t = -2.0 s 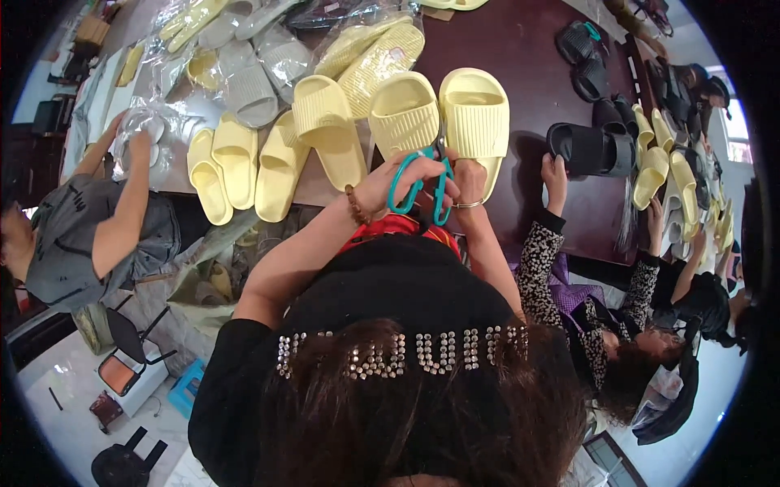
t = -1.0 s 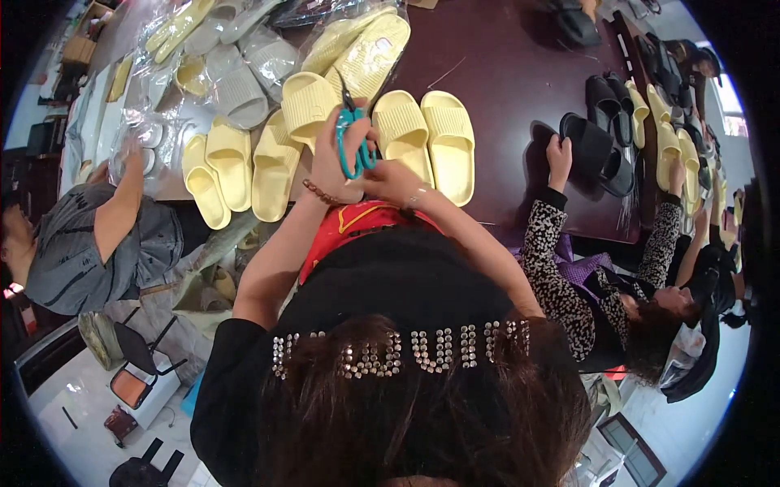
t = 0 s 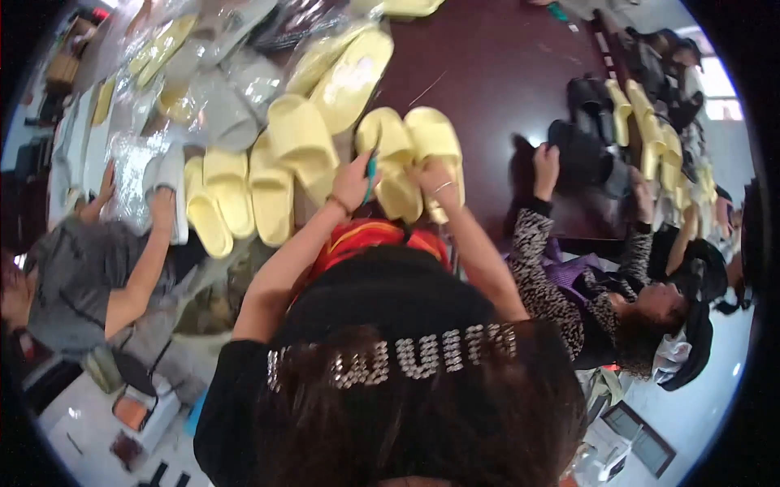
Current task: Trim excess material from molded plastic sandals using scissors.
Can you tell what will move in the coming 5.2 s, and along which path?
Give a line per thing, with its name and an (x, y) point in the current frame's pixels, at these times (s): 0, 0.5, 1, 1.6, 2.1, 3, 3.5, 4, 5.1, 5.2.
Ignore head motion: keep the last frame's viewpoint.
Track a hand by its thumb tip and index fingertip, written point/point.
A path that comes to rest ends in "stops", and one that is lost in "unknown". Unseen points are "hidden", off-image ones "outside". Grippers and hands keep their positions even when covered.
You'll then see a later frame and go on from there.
teal-handled scissors: (372, 166) (313, 189) (322, 189) (319, 237) (348, 228) (327, 231) (329, 229) (328, 238) (268, 201) (269, 202)
yellow slide sandal: (390, 163) (423, 152) (445, 166) (442, 188) (448, 181) (470, 146) (491, 127) (508, 133) (522, 133) (522, 133)
yellow slide sandal: (435, 156) (459, 150) (470, 159) (477, 184) (485, 167) (502, 138) (520, 126) (540, 132) (552, 145) (552, 145)
yellow slide sandal: (303, 146) (303, 146) (303, 146) (303, 146) (303, 146) (303, 146) (303, 146) (303, 146) (342, 197) (352, 190)
yellow slide sandal: (272, 190) (272, 190) (272, 190) (272, 190) (272, 190) (272, 190) (272, 190) (272, 190) (277, 229) (282, 225)
left hand: (381, 171)/(372, 155) (329, 187)/(320, 167) (338, 192)/(331, 174) (329, 236)/(323, 220) (359, 233)/(350, 212) (340, 231)/(331, 212) (340, 235)/(333, 215) (335, 248)/(324, 232) (265, 218)/(263, 186) (267, 214)/(264, 182)
right hand: (406, 168)/(415, 167) (425, 166)/(429, 170) (438, 173)/(442, 178) (446, 184)/(454, 188) (466, 170)/(475, 177) (484, 154)/(487, 155) (489, 131)/(491, 134) (511, 133)/(512, 129) (328, 193)/(335, 180) (336, 186)/(343, 175)

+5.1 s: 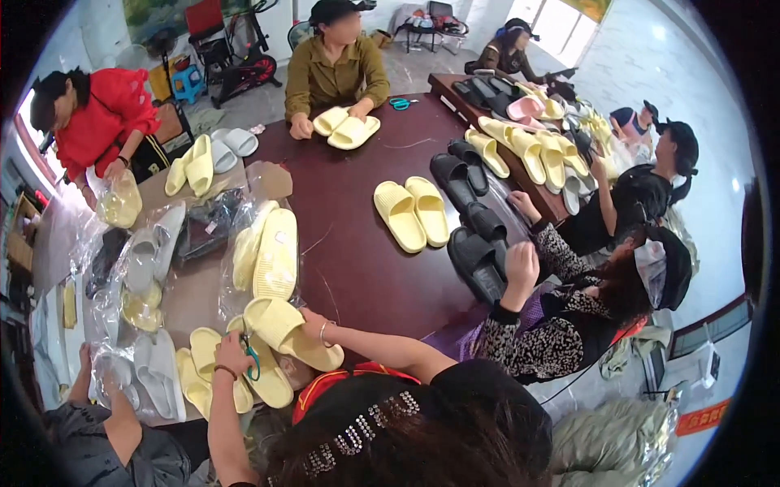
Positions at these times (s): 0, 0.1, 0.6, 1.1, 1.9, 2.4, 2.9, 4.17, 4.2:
teal-handled scissors: (249, 348) (249, 349) (279, 326) (282, 327) (298, 313) (302, 379) (279, 347) (291, 320) (292, 319)
yellow slide sandal: (290, 332) (293, 325) (320, 309) (324, 317) (336, 296) (346, 286) (340, 274) (333, 295) (333, 295)
yellow slide sandal: (264, 369) (266, 365) (285, 328) (294, 336) (311, 326) (315, 306) (310, 293) (303, 319) (302, 320)
yellow slide sandal: (212, 363) (212, 363) (212, 363) (212, 363) (212, 363) (277, 350) (266, 326) (248, 320) (248, 320)
yellow slide sandal: (194, 385) (194, 385) (194, 385) (194, 385) (194, 385) (262, 404) (241, 370) (224, 355) (224, 355)
left hand: (251, 363)/(240, 338) (252, 360)/(239, 335) (281, 336)/(270, 313) (284, 332)/(267, 312) (302, 317)/(288, 297) (314, 381)/(303, 365) (284, 358)/(279, 339) (302, 326)/(282, 315) (303, 327)/(284, 316)
right hand: (293, 326)/(296, 313) (297, 319)/(300, 307) (330, 308)/(333, 299) (343, 314)/(347, 291) (318, 319)/(337, 314) (324, 299)/(342, 298) (318, 280)/(334, 284) (329, 329)/(326, 327) (327, 330)/(324, 328)

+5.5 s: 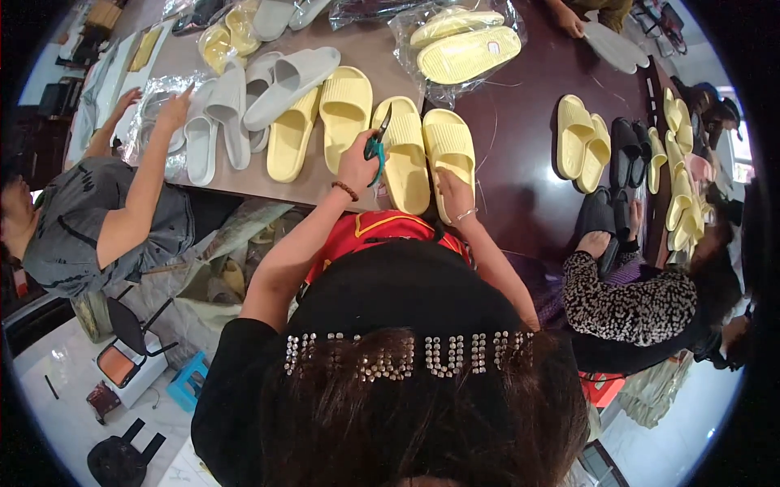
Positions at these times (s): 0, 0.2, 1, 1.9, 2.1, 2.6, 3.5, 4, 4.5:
teal-handled scissors: (377, 145) (378, 153) (393, 118) (393, 109) (397, 113) (429, 171) (378, 171) (377, 173) (409, 194)
yellow slide sandal: (451, 158) (453, 161) (449, 156) (452, 144) (480, 149) (486, 152) (480, 173) stops
yellow slide sandal: (403, 153) (403, 153) (408, 157) (412, 149) (434, 148) (428, 147) (436, 179) stops
left hand: (387, 156)/(375, 135) (388, 164)/(377, 143) (393, 127)/(391, 107) (400, 123)/(397, 99) (406, 117)/(404, 96) (439, 171)/(445, 162) (383, 179)/(380, 160) (386, 181)/(378, 161) (413, 202)/(409, 180)
right hand: (441, 181)/(437, 171) (447, 176)/(445, 166) (415, 162)/(433, 169) (418, 150)/(428, 157) (445, 163)/(452, 167) (452, 169)/(462, 158) (456, 183)/(463, 190) stops

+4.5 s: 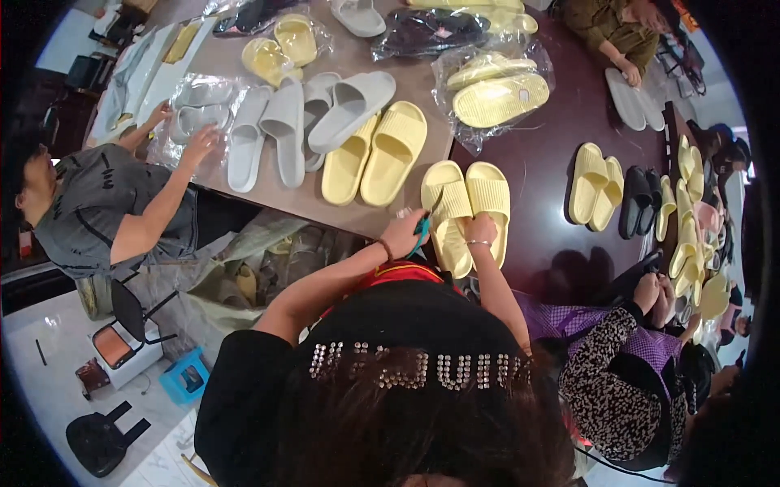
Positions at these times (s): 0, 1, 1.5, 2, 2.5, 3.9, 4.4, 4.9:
teal-handled scissors: (424, 225) (411, 203) (426, 211) (440, 196) (419, 193) (424, 181) (434, 177) (444, 196)
yellow slide sandal: (489, 207) (484, 212) (492, 221) (506, 201) (501, 223) (481, 203) (477, 204) (493, 222)
yellow slide sandal: (448, 215) (442, 213) (449, 213) (461, 199) (477, 190) (441, 206) (435, 208) (452, 228)
left hand: (427, 233)/(425, 212) (415, 212)/(414, 191) (425, 220)/(426, 196) (441, 208)/(438, 184) (427, 202)/(422, 180) (433, 189)/(424, 165) (439, 177)/(442, 162) (449, 200)/(447, 183)
right hand: (467, 217)/(475, 222) (454, 218)/(472, 227) (461, 229)/(476, 228) (483, 202)/(491, 213) (493, 201)/(495, 217) (466, 217)/(467, 207) (452, 211)/(465, 208) (468, 229)/(478, 232)

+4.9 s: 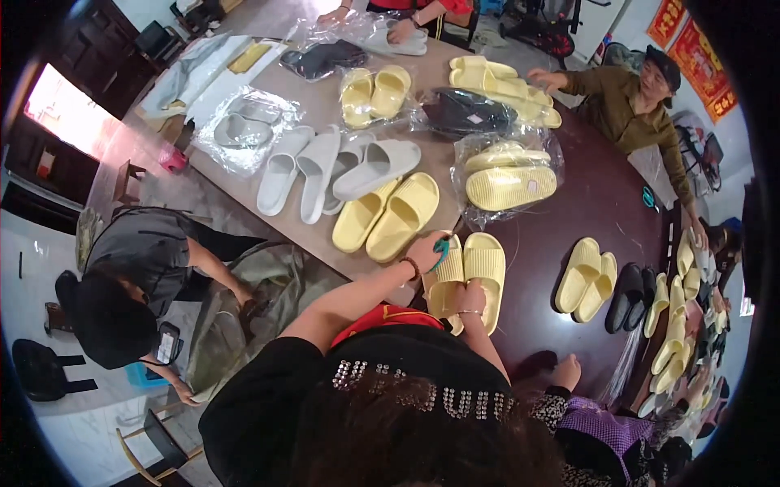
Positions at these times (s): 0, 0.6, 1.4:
yellow slide sandal: (484, 278) (502, 243) (466, 246)
yellow slide sandal: (445, 279) (459, 245) (429, 259)
right hand: (459, 282)/(469, 286) (471, 266)/(484, 256) (454, 264)/(448, 264)

